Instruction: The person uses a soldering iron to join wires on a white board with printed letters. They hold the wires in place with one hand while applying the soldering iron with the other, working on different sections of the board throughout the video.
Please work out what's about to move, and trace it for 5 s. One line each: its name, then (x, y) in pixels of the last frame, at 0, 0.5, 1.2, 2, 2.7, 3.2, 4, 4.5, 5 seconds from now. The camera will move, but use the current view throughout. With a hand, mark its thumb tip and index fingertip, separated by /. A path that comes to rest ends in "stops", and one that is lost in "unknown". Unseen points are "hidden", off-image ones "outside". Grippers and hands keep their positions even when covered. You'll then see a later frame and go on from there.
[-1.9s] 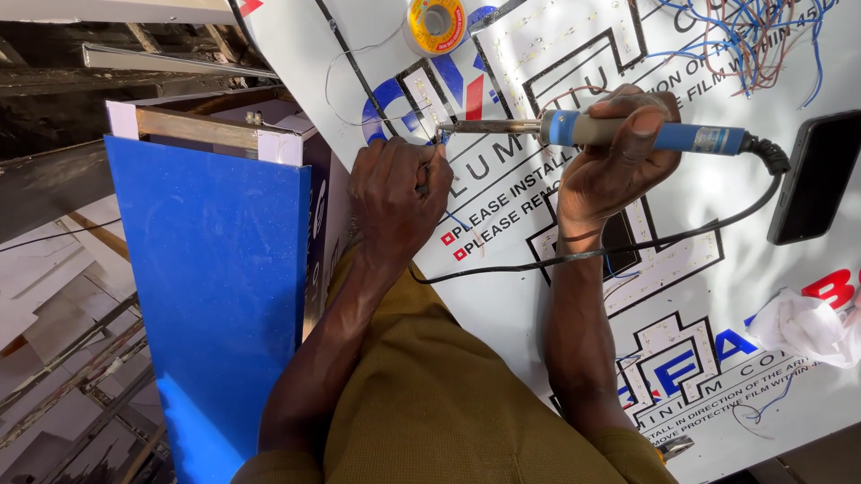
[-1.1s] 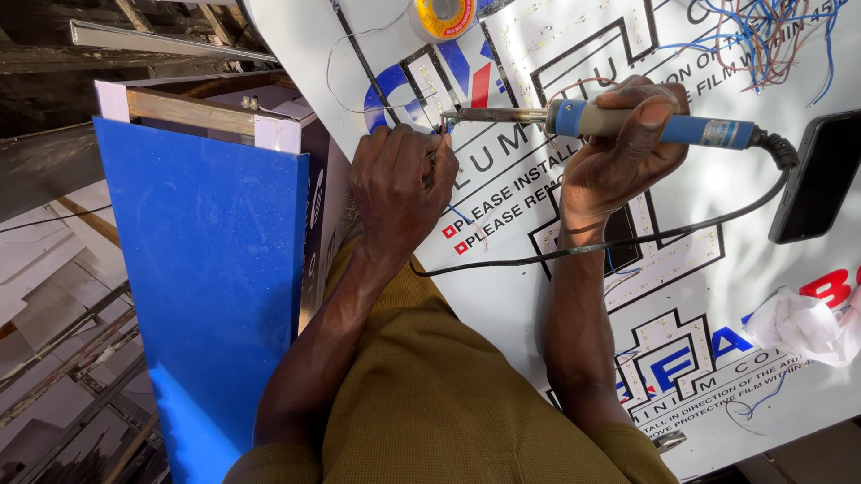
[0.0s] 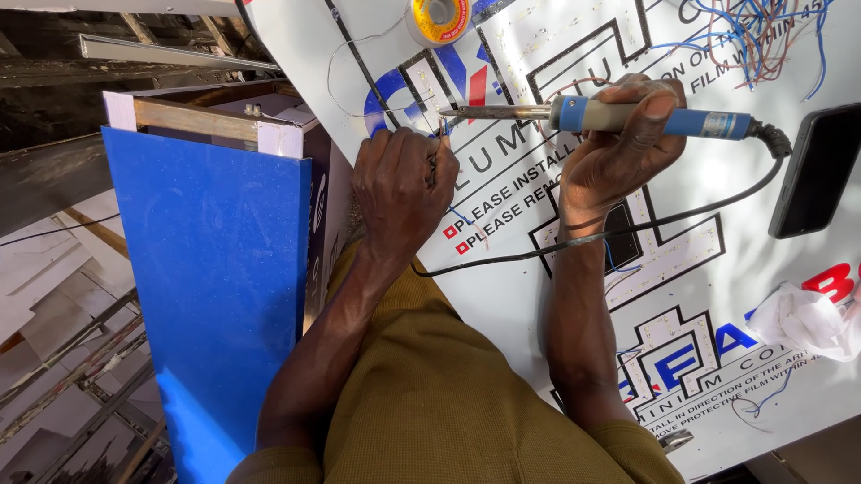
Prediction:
blue-handled soldering iron: (605, 117) (597, 119) (601, 117) (601, 116) (604, 118) (628, 116) (613, 115) (608, 117) (616, 116)
thin blue wire lead: (456, 211) (455, 211) (455, 211) (455, 211) (455, 211) (449, 208) (440, 194) (444, 197) (447, 201)
left hand: (437, 139)/(429, 162) (434, 138)/(427, 168) (434, 138)/(426, 164) (433, 138)/(425, 162) (432, 139)/(427, 160) (444, 150)/(430, 152) (432, 136)/(432, 134) (441, 142)/(438, 138) (445, 162)/(438, 156)
right hand: (666, 100)/(616, 110) (657, 99)/(607, 109) (662, 99)/(613, 111) (664, 99)/(613, 111) (668, 101)/(618, 110) (704, 107)/(640, 114) (685, 100)/(625, 104) (673, 102)/(614, 114) (688, 100)/(624, 109)

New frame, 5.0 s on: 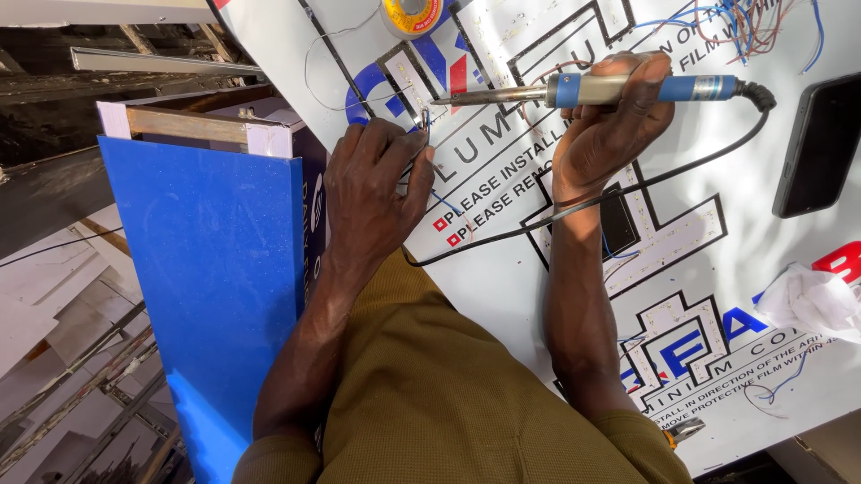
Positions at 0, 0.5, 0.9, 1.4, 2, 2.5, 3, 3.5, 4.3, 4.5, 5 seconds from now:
blue-handled soldering iron: (596, 90) (604, 93) (619, 136) (647, 220) (614, 258) (672, 194) (653, 59) (756, 122) (727, 125) (776, 131) outside
yellow spool of solder wire: (412, 11) (412, 11) (412, 11) (412, 11) (412, 11) (412, 11) outside outside outside outside outside
thin blue wire lead: (433, 188) (433, 172) (417, 162) stops
left hand: (426, 147)/(419, 142) (443, 193)/(421, 142) (454, 258)/(453, 208) (417, 237)/(422, 225) (415, 247)/(422, 236) (430, 67)/(430, 66) (471, 22)/(503, 23) (498, 11)/(504, 31) outside outside/(501, 35) (504, 14)/outside
right hand: (666, 67)/(605, 83) (675, 75)/(610, 83) (698, 123)/(623, 120) (736, 233)/(658, 194) (649, 297)/(633, 248) (694, 241)/(687, 188) (554, 81)/(576, 77) (647, 159)/(695, 114) (644, 149)/(649, 140) (722, 173)/(770, 139) outside

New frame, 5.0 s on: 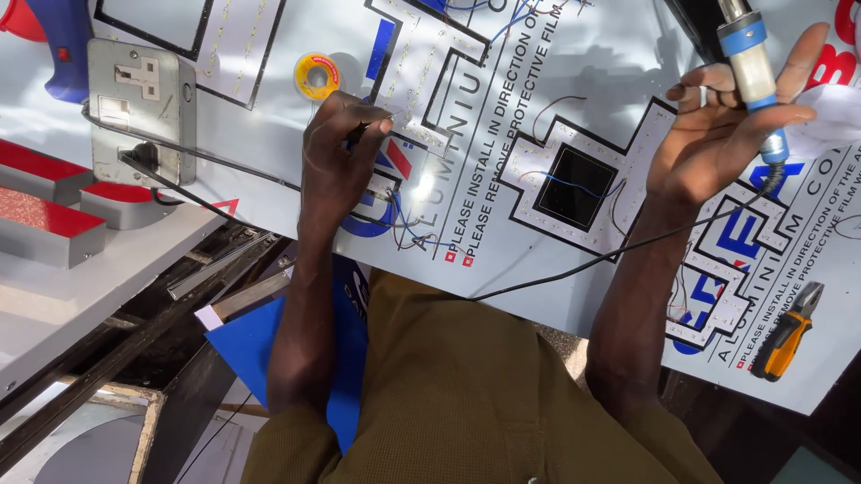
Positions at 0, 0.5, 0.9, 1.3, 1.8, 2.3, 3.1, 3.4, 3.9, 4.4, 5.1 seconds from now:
blue-handled soldering iron: (748, 56) (524, 114) (518, 131) (512, 129) (508, 134) stops
left hand: (385, 124)/(377, 119) (393, 120)/(393, 131) (389, 117)/(387, 125) (388, 113)/(387, 118) (390, 112)/(388, 118) (392, 111)/(389, 118) (392, 112)/(390, 121) (391, 111)/(390, 120) (391, 111)/(390, 122) stops
right hand: (804, 122)/(819, 37) (540, 124)/(543, 103) (538, 131)/(526, 125) (531, 130)/(520, 125) (524, 139)/(516, 134) stops

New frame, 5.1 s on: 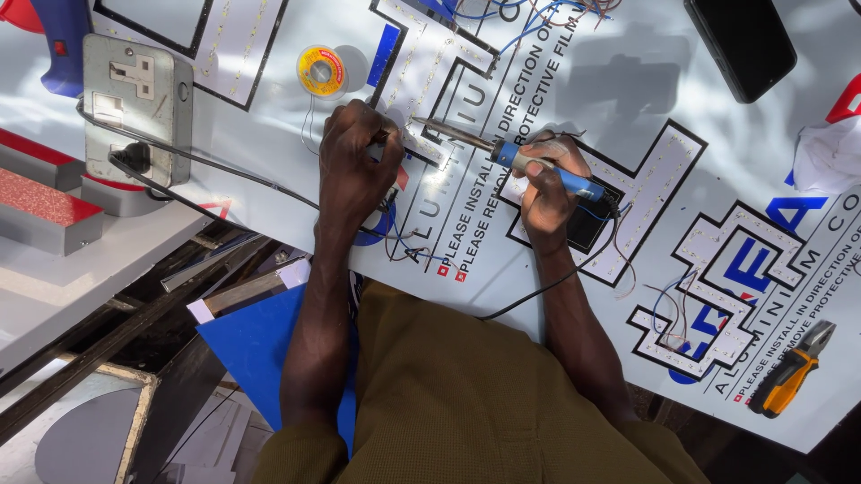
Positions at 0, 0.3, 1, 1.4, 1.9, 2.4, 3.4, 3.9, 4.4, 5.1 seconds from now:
blue-handled soldering iron: (514, 157) (517, 157) (516, 155) (516, 156) (519, 154) (549, 155) (678, 134) (562, 141) (529, 155) (517, 152)
left hand: (392, 132)/(390, 139) (395, 131)/(395, 136) (397, 129)/(395, 136) (397, 128)/(398, 135) (398, 129)/(393, 139) (371, 139)/(367, 136) (566, 134)/(577, 134) (398, 113)/(398, 116) (395, 120)/(392, 125) (405, 123)/(400, 121)
right hand: (532, 164)/(524, 160) (534, 163)/(527, 160) (535, 161)/(526, 159) (536, 162)/(526, 158) (542, 162)/(528, 157) (573, 163)/(558, 152) (704, 152)/(694, 137) (589, 146)/(577, 137) (555, 162)/(540, 150) (541, 157)/(529, 152)

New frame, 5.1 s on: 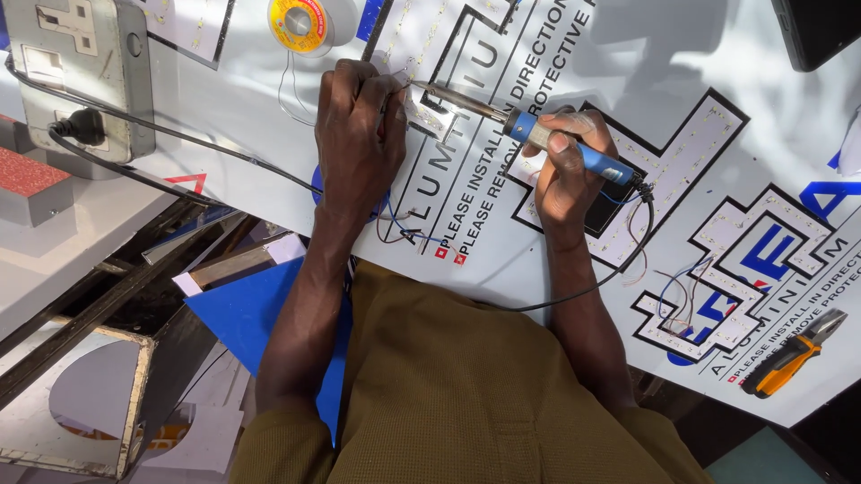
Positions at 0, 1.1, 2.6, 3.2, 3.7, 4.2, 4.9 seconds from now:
blue-handled soldering iron: (530, 132) (531, 130) (537, 129) (540, 128) (647, 102) (701, 99) (686, 99)
short brown wire: (401, 87) (402, 87) (406, 88) (405, 90) (403, 99) (400, 108) (400, 108)
short blue wire: hidden hidden hidden hidden hidden outside (441, 129)
left hand: (400, 92)/(394, 89) (397, 87)/(395, 94) (397, 90)/(393, 93) (396, 89)/(394, 96) (492, 57)/(489, 47) (551, 14)/outside (437, 125)/(449, 105)
right hand: (558, 140)/(543, 131) (560, 138)/(545, 128) (566, 136)/(548, 128) (571, 137)/(552, 127) (686, 125)/(660, 106) (724, 138)/(716, 104) (722, 132)/(705, 103)

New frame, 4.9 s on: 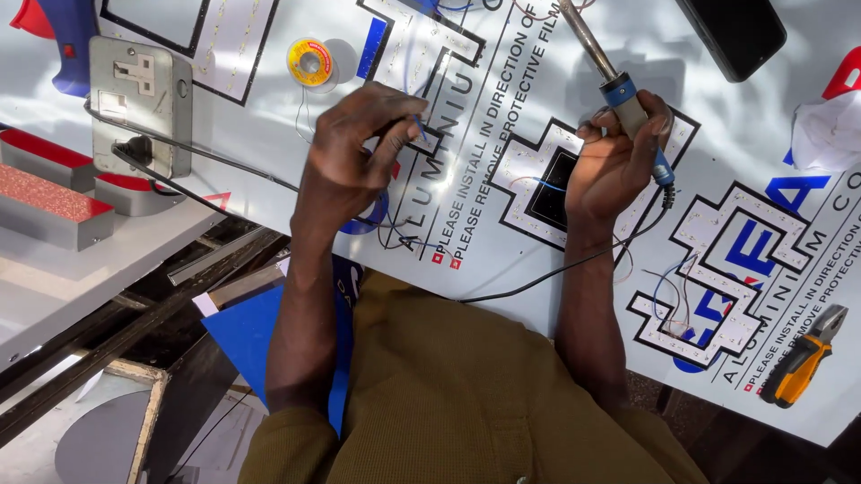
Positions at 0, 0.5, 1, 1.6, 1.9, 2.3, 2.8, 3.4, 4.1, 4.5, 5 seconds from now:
blue-handled soldering iron: (623, 100) (606, 100) (575, 105) (557, 106) (528, 121) (511, 111) stops
short blue wire: (418, 125) (354, 117) (383, 100) (368, 96) (380, 109) stops
left hand: (415, 122)/(423, 105) (349, 120)/(360, 113) (383, 110)/(379, 91) (361, 104)/(364, 103) (378, 115)/(375, 111) (386, 104)/(379, 102) (381, 116)/(376, 115) (380, 117)/(375, 117) (378, 113)/(375, 115) stops
right hand: (656, 121)/(640, 102) (635, 125)/(621, 103) (601, 128)/(589, 103) (584, 125)/(570, 105) (561, 122)/(531, 125) (542, 103)/(521, 106) (538, 109)/(514, 110) (533, 110)/(510, 111) (533, 111)/(510, 110) (537, 110)/(513, 107) (542, 108)/(516, 106)

